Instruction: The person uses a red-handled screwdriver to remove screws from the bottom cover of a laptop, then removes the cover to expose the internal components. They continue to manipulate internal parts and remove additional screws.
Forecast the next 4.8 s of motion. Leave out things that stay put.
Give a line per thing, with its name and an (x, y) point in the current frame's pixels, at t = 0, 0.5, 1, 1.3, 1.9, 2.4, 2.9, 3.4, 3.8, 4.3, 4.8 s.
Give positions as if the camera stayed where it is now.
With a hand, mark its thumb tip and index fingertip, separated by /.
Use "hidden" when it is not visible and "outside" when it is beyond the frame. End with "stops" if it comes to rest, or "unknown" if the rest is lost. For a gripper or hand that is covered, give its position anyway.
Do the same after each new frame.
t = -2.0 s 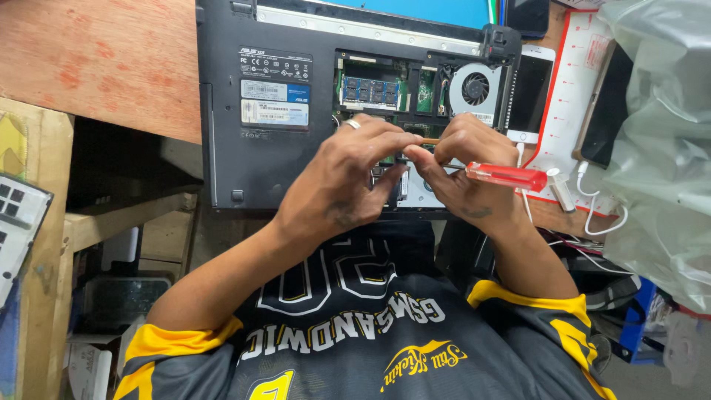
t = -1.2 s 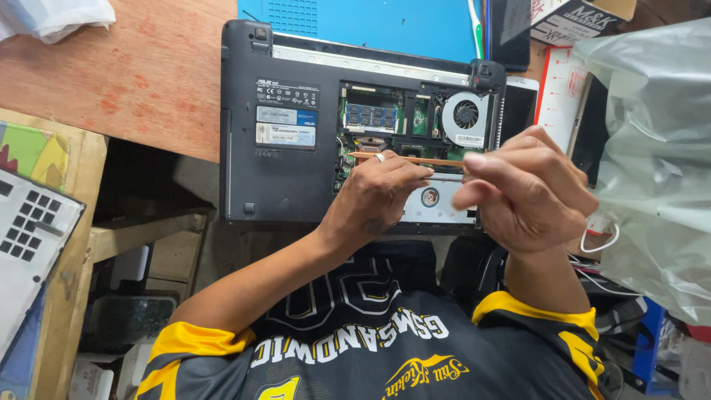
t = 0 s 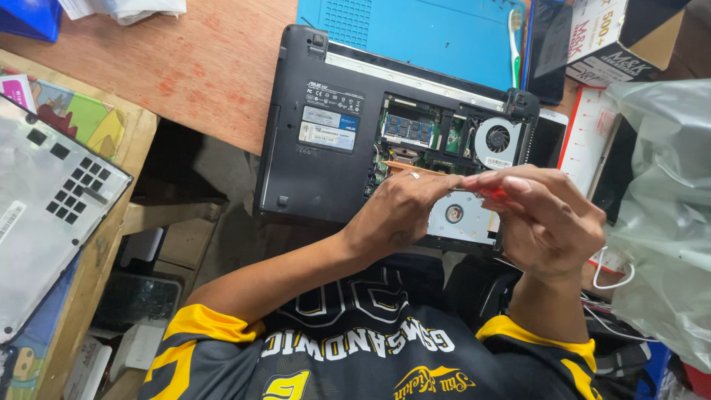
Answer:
red-handled screwdriver: (483, 190) (481, 194) (491, 187) (597, 53) outside (554, 93) (536, 160) (482, 183) (434, 191) (412, 187) (401, 186)
left hand: (426, 202)/(460, 175) (425, 207)/(459, 175) (440, 200)/(462, 162) (397, 157)/(403, 116) (376, 128)/(381, 103) (394, 107)/(388, 71) (388, 146)/(388, 142) (376, 175)/(382, 170) (343, 189)/(371, 175) (338, 183)/(364, 160) (375, 189)/(385, 174)
right hand: (500, 187)/(509, 176) (480, 198)/(514, 171) (489, 196)/(528, 174) (618, 47)/(703, 21) outside (579, 101)/(663, 75) (548, 167)/(636, 139) (492, 187)/(549, 157) (447, 195)/(487, 172) (428, 193)/(449, 159) (388, 188)/(427, 144)

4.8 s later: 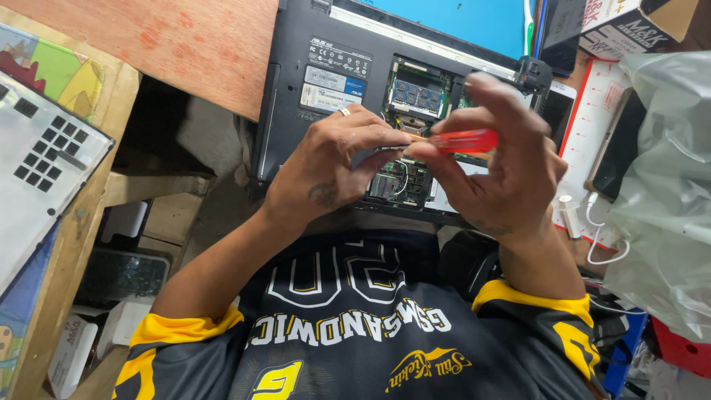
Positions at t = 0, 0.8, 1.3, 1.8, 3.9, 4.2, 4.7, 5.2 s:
red-handled screwdriver: (435, 142) (433, 140) (440, 136) (444, 137) hidden hidden (616, 18) (569, 117)
left hand: (396, 152)/(409, 135) (402, 163)/(416, 132) (398, 153)/(419, 127) (396, 154)/(421, 130) (377, 112)/(383, 85) (376, 109)/(381, 85) (381, 71)/(379, 45) (395, 99)/(394, 77)
right hand: (417, 146)/(472, 92) (392, 152)/(419, 139) (443, 138)/(463, 112) (437, 153)/(474, 131) unknown

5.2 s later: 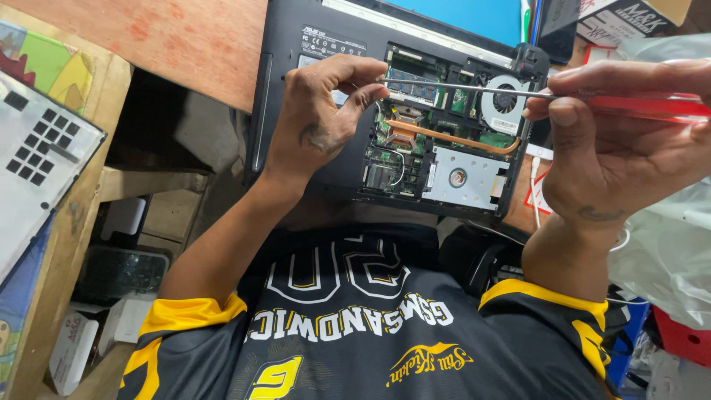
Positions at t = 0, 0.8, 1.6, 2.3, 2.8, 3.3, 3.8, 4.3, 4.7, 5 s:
red-handled screwdriver: (555, 97) (538, 135) (547, 172) (541, 222) (475, 252) (449, 253) (436, 256) (447, 225) (440, 223) (440, 230)
left hand: (385, 88)/(383, 66) (376, 121)/(376, 109) (384, 150)/(387, 140) (398, 190)/(399, 183) (390, 222)/(391, 213) (378, 225)/(383, 208) (398, 234)/(405, 220) (405, 227)/(415, 218) (393, 225)/(418, 215) (394, 218)/(418, 211)
right hand: (565, 93)/(631, 64) (555, 135)/(637, 105) (563, 172)/(648, 150) (530, 221)/(658, 211) (472, 244)/(536, 235) (440, 246)/(481, 236) (424, 251)/(444, 219) (415, 229)/(422, 220) (406, 233)/(430, 221) (428, 255)/(438, 208)

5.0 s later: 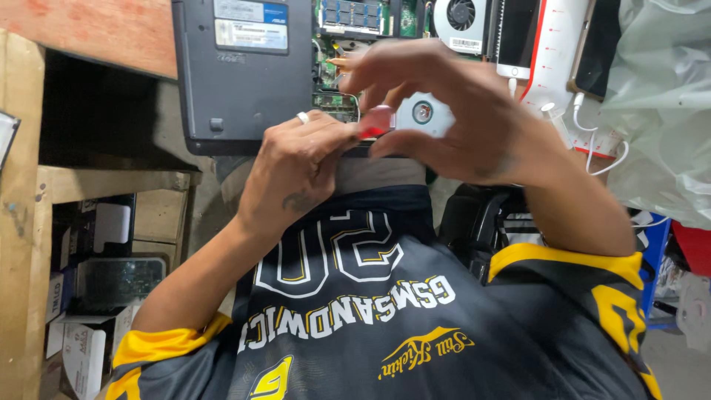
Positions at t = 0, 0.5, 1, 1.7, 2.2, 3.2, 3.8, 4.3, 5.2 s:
red-handled screwdriver: (372, 124) hidden hidden hidden hidden (303, 186) (554, 42) (550, 66) (548, 104)
left hand: (342, 144)/(364, 127) (345, 147)/(345, 144) (333, 166)/(333, 158) (333, 166)/(319, 150) (344, 168)/(330, 151) (328, 172)/(317, 156) (341, 140)/(344, 124) (385, 156)/(397, 119) (368, 110)/(373, 76)
right hand: (369, 160)/(361, 95) (352, 170)/(386, 120) (359, 168)/(389, 127) (347, 187)/(370, 158) (329, 205)/(353, 186) (335, 183)/(312, 163) (549, 55)/(564, 42) (530, 73)/(543, 71) (520, 106)/(532, 96)

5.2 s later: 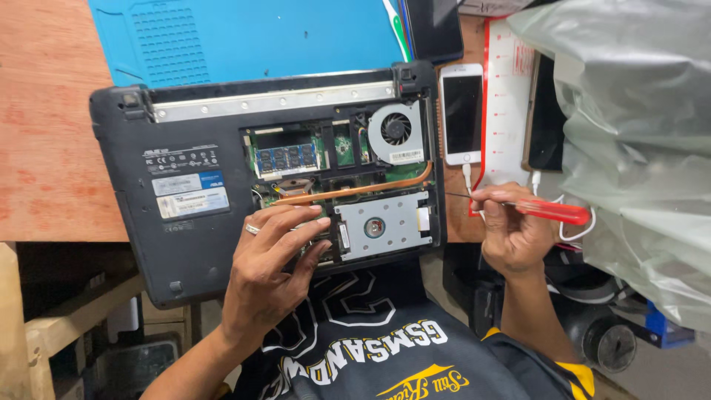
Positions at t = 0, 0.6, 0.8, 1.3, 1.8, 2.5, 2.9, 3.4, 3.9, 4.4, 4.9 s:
red-handled screwdriver: (517, 204) (531, 213) (529, 203) (429, 248) (373, 254) hidden hidden hidden hidden outside (343, 202)
left hand: (324, 246)/(323, 221) (216, 264)/(201, 249) (83, 288)/(75, 280) (161, 311)/(118, 289) (174, 301)/(162, 290) (167, 291)/(160, 286) (156, 283)/(146, 275) (169, 251)/(158, 244) (170, 250)/(162, 246) (183, 245)/(167, 232) (214, 239)/(185, 215)
right hand: (488, 204)/(500, 195) (490, 196)/(500, 195) (507, 198)/(525, 188) (403, 251)/(423, 228) (336, 229)/(355, 223) outside outside outside outside outside (314, 207)/(332, 188)

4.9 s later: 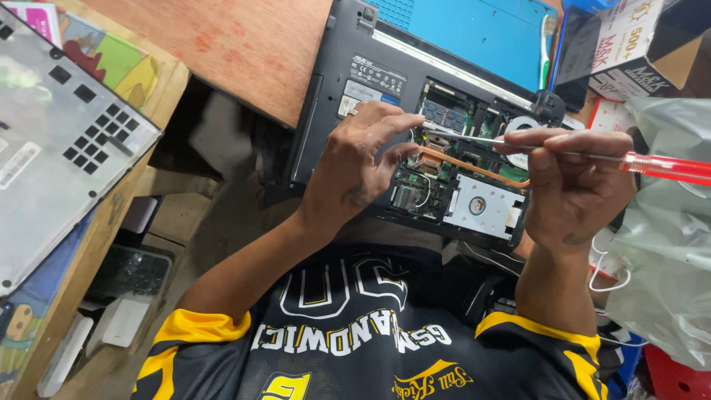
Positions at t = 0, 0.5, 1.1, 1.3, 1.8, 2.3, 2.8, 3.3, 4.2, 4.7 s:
red-handled screwdriver: (572, 153) (573, 170) (576, 150) (590, 145) (614, 21) (602, 9) (639, 61) (546, 149) (475, 228) (458, 238)
left hand: (418, 149)/(422, 118) (418, 153)/(420, 142) (423, 153)/(421, 147) (433, 135)/(432, 133) (473, 25)/(470, 21) (464, 11)/outside (488, 55)/(485, 33) (409, 134)/(407, 129) (361, 204)/(350, 212) (363, 221)/(354, 224)
right hand: (540, 150)/(561, 142) (531, 165)/(554, 157) (536, 151)/(557, 140) (548, 140)/(571, 135) (608, 14)/(620, 11) (569, 2)/(570, 2) (589, 52)/(606, 44) (514, 146)/(535, 143) (436, 219)/(454, 220) (403, 225)/(416, 223)

